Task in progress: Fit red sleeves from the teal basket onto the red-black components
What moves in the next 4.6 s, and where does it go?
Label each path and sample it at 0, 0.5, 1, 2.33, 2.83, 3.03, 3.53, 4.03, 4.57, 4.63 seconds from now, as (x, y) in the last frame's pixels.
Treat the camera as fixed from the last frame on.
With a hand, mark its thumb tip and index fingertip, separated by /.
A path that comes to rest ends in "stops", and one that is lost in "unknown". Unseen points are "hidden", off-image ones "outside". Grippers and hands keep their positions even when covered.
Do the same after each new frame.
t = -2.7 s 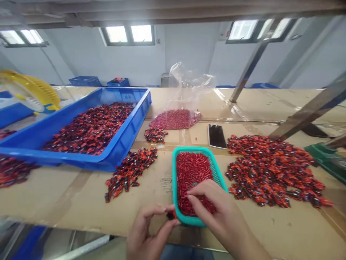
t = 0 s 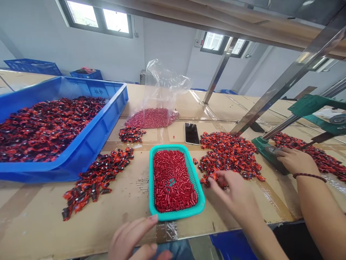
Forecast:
red-black component: hidden hidden hidden hidden hidden hidden (117, 217) (121, 231) (132, 251) (135, 252)
right hand: (211, 180)/(215, 177) (190, 159)/(193, 158) (168, 259)/(156, 232) outside/(153, 250) unknown

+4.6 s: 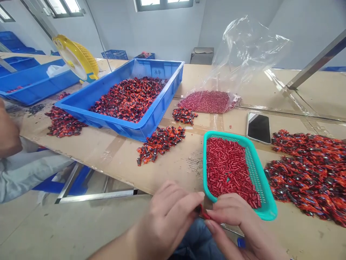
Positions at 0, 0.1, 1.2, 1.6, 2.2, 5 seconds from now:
left hand: (196, 209)/(204, 198) (197, 212)/(205, 201) (199, 208)/(202, 204) (164, 153)/(169, 152) (165, 190)/(165, 184) unknown

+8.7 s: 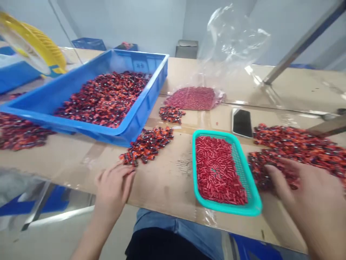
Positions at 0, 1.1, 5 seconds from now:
red-black component: hidden (193, 210) (304, 221)
left hand: (132, 174)/(133, 171) (202, 220)/(196, 212) (166, 204)/(162, 197)

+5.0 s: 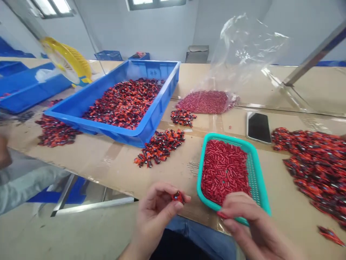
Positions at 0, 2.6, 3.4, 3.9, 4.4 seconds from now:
red-black component: (178, 196) hidden (294, 197) stops
red-black component: hidden hidden (209, 210) (214, 224) (220, 242)
left hand: (180, 201)/(176, 194) (152, 166)/(153, 165) (212, 215)/(207, 199) (213, 240)/(224, 238) (231, 249)/(224, 249)
right hand: (227, 218)/(224, 215) (258, 195)/(251, 186) (237, 209)/(235, 211) (220, 240)/(218, 228) (231, 247)/(220, 245)

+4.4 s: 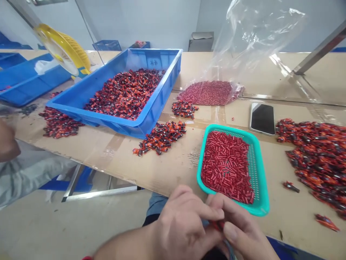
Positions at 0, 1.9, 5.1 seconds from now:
left hand: (228, 230)/(220, 230) (160, 154)/(164, 152) unknown
right hand: (228, 229)/(217, 228) (274, 172)/(273, 169) unknown

